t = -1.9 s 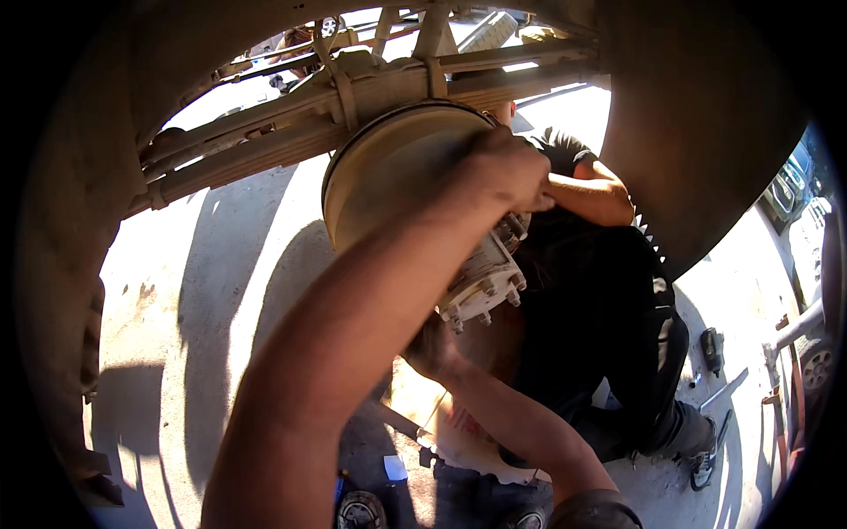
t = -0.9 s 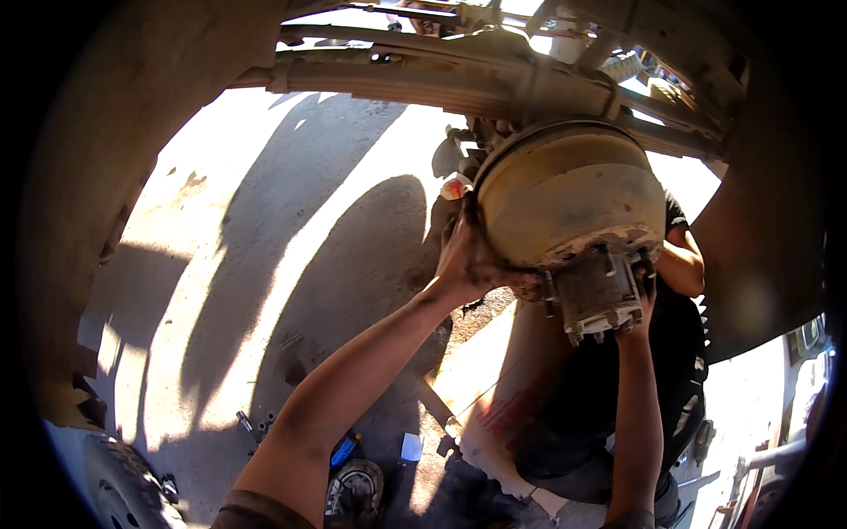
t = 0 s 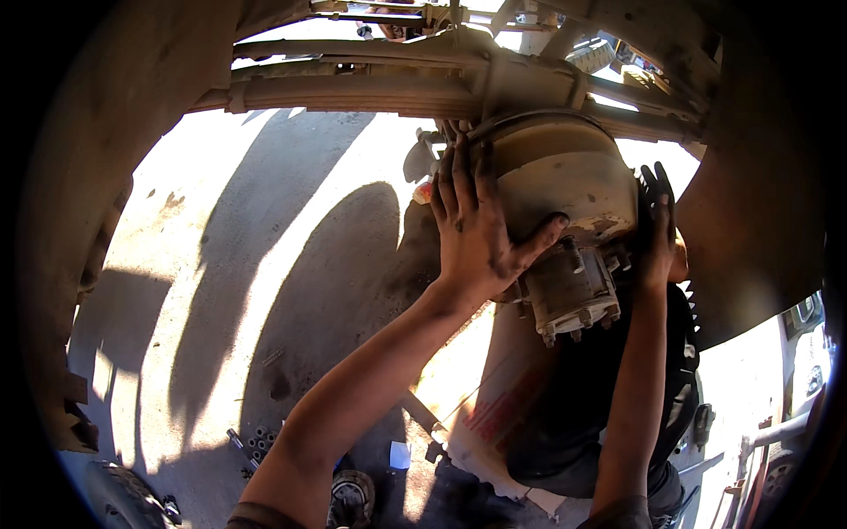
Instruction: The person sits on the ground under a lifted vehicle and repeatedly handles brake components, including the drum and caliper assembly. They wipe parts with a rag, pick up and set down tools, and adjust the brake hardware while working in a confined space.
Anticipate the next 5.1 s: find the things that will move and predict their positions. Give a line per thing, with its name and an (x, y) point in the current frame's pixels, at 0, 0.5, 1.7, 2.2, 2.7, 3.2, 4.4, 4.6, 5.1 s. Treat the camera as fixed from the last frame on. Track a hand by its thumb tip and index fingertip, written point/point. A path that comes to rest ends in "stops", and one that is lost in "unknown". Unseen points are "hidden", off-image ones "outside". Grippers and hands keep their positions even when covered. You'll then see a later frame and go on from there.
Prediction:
tan brake drum with studded hub: (559, 212) (559, 209) (544, 225) (542, 345) stops
black cleaning brush: hidden hidden (484, 498) (484, 498) (484, 498) (472, 490) (453, 504) (471, 518) (468, 497)
left hand: (554, 226)/(484, 143) (556, 232)/(511, 135) (468, 123)/(456, 100) (394, 375)/(394, 328) (323, 441)/(335, 399) (338, 438)/(334, 406) (350, 423)/(333, 409) (356, 424)/(336, 405) (336, 425)/(320, 404)
right hand: (664, 196)/(646, 172) (638, 180)/(628, 162) (621, 175)/(614, 156) (623, 332)/(624, 303) (501, 507)/(504, 483) (485, 503)/(483, 484) (474, 514)/(453, 501) outside/(474, 516) (479, 506)/(471, 492)

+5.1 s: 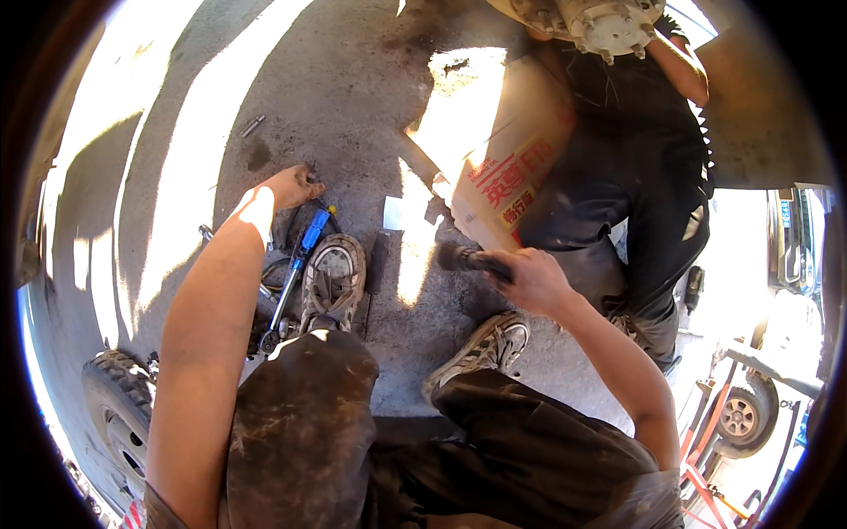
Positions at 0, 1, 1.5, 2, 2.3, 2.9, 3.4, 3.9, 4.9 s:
tan brake drum with studded hub: (580, 16) (580, 16) (580, 16) (580, 16) (580, 16) (580, 16) (580, 16) (580, 16) outside
black cleaning brush: (479, 261) (541, 310) (514, 314) (529, 323) (503, 333) (520, 338) (506, 321) (488, 345) (496, 288)
left hand: (323, 189)/(305, 174) (321, 191)/(306, 176) (321, 195)/(309, 182) (323, 193)/(311, 179) (323, 192)/(311, 177) (317, 192)/(305, 180) (319, 196)/(310, 184) (357, 80)/(357, 69) outside
right hand: (489, 279)/(480, 259) (552, 321)/(548, 310) (516, 330)/(522, 331) (539, 327)/(542, 327) (510, 341)/(514, 340) (526, 340)/(528, 336) (516, 328)/(508, 325) (495, 361)/(477, 334) (666, 6)/(664, 0)

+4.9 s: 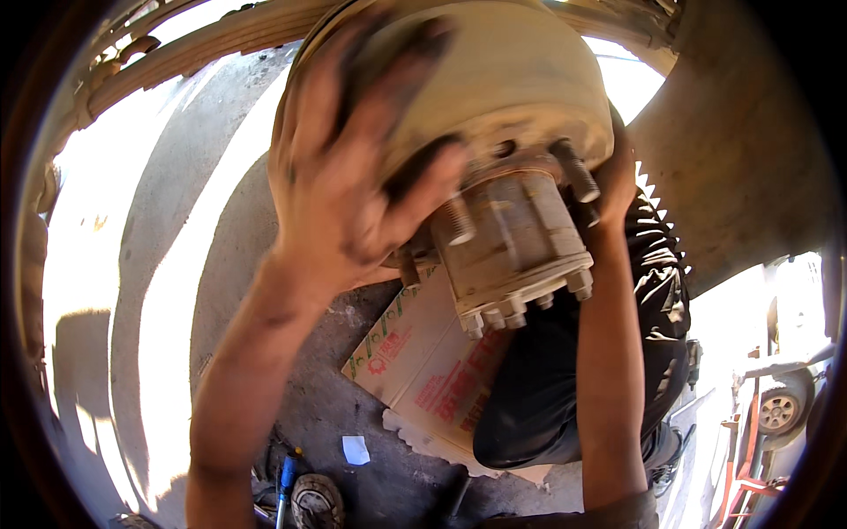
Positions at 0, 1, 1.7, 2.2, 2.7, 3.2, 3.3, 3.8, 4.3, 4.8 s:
tan brake drum with studded hub: (457, 132) (467, 311) (467, 311) (467, 311) (467, 311) hidden hidden hidden hidden hidden
black cleaning brush: (459, 497) (459, 497) (455, 508) (467, 516) (471, 502) (463, 497) (450, 497) (473, 522) (512, 505) (468, 513)
left hand: (456, 150)/(428, 41) (289, 298)/(294, 226) outside outside outside outside outside outside outside outside
right hand: (600, 120)/(595, 102) (443, 457)/(432, 448) (468, 485)/(458, 478) (498, 509)/(487, 494) (493, 508)/(477, 490) (483, 499)/(470, 483) (478, 498)/(462, 482) (499, 523)/(488, 507) (520, 497)/(526, 498) (485, 506)/(485, 500)

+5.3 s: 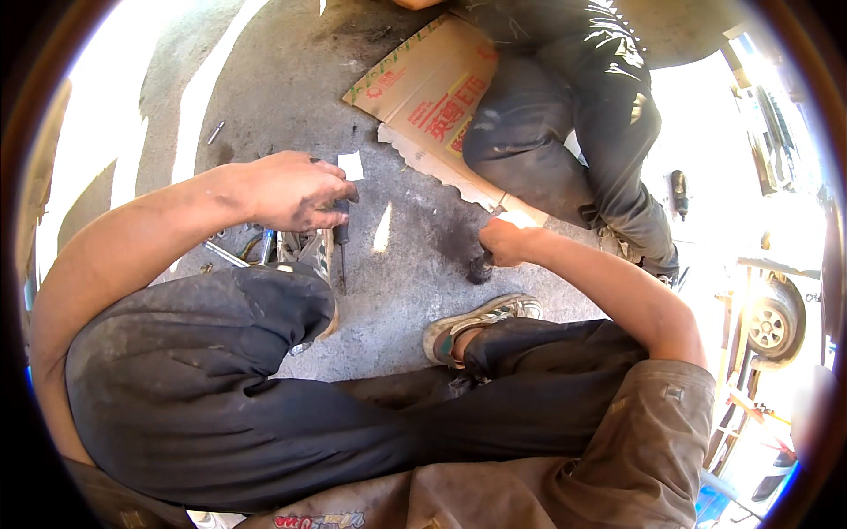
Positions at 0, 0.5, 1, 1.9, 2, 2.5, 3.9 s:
black cleaning brush: (483, 262) (478, 241) (449, 219) (443, 206) (449, 216) (479, 239) (421, 205)
left hand: (338, 223)/(343, 197) (337, 222)/(342, 199) (326, 224)/(330, 200) (315, 227)/(320, 201) (315, 227)/(319, 201) (314, 229)/(316, 202) (299, 237)/(300, 212)
right hand: (491, 260)/(493, 249) (485, 253)/(489, 237) (466, 231)/(471, 222) (463, 228)/(462, 213) (467, 230)/(466, 216) (491, 241)/(493, 230) (435, 208)/(441, 193)

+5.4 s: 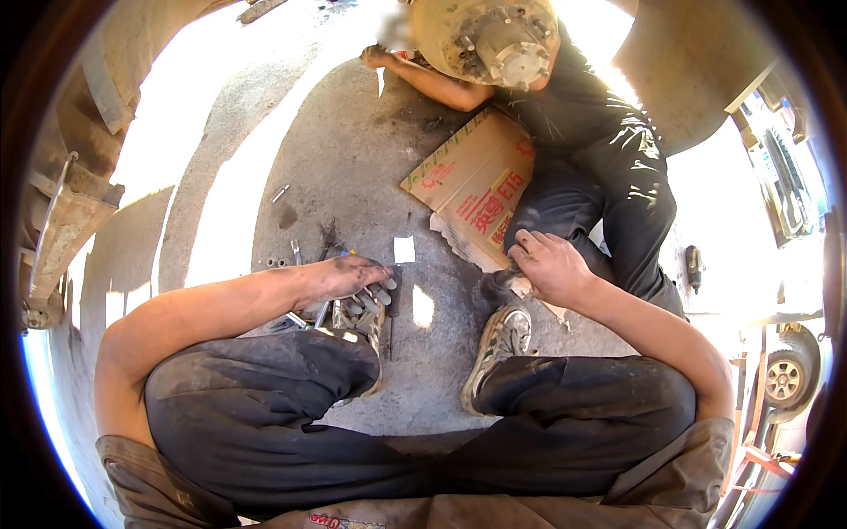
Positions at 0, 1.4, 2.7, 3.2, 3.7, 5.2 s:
black cleaning brush: (506, 278) (446, 320) (519, 279) (511, 280) (509, 310) (481, 282)
left hand: (386, 273)/(379, 282) (385, 304)/(375, 309) (380, 296)/(371, 295) (377, 302)/(367, 301) (377, 301)/(368, 303) (447, 315)/(456, 255)
right hand: (519, 268)/(517, 253) (482, 307)/(476, 301) (531, 278)/(535, 286) (532, 309)/(535, 306) (534, 324)/(538, 312) (520, 291)/(526, 286)

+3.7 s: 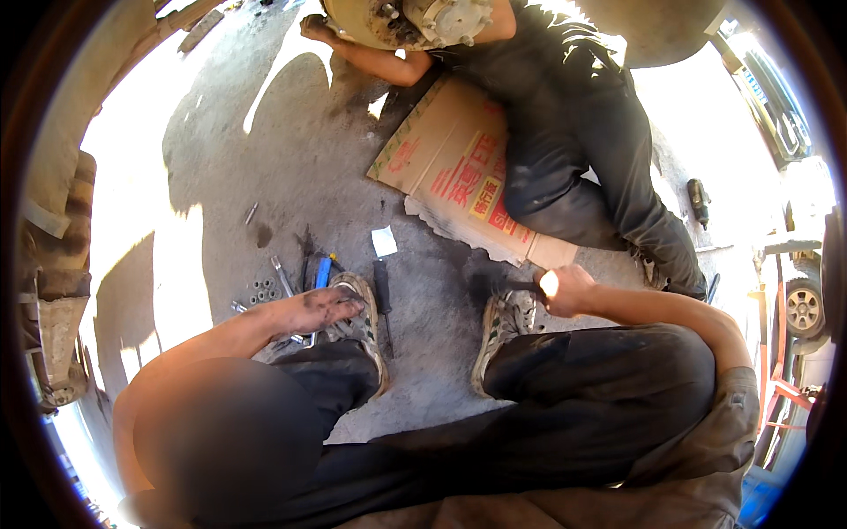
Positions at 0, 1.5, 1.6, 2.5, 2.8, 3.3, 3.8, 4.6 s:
black cleaning brush: (513, 286) (463, 275) (462, 273) (459, 278) (438, 278) (443, 257) (447, 267) (433, 246)
left hand: (364, 304)/(361, 303) (432, 315)/(433, 246) (430, 314)/(429, 250) (429, 314)/(426, 278) (449, 318)/(432, 284) (432, 288)/(412, 271) (413, 274)/(414, 242) (402, 263)/(395, 233)
right hand: (542, 297)/(545, 284) (506, 282)/(517, 270) (505, 285)/(516, 271) (497, 295)/(478, 251) (477, 253)/(458, 233) (476, 268)/(480, 254) (445, 296)/(463, 286) (458, 239)/(478, 250)

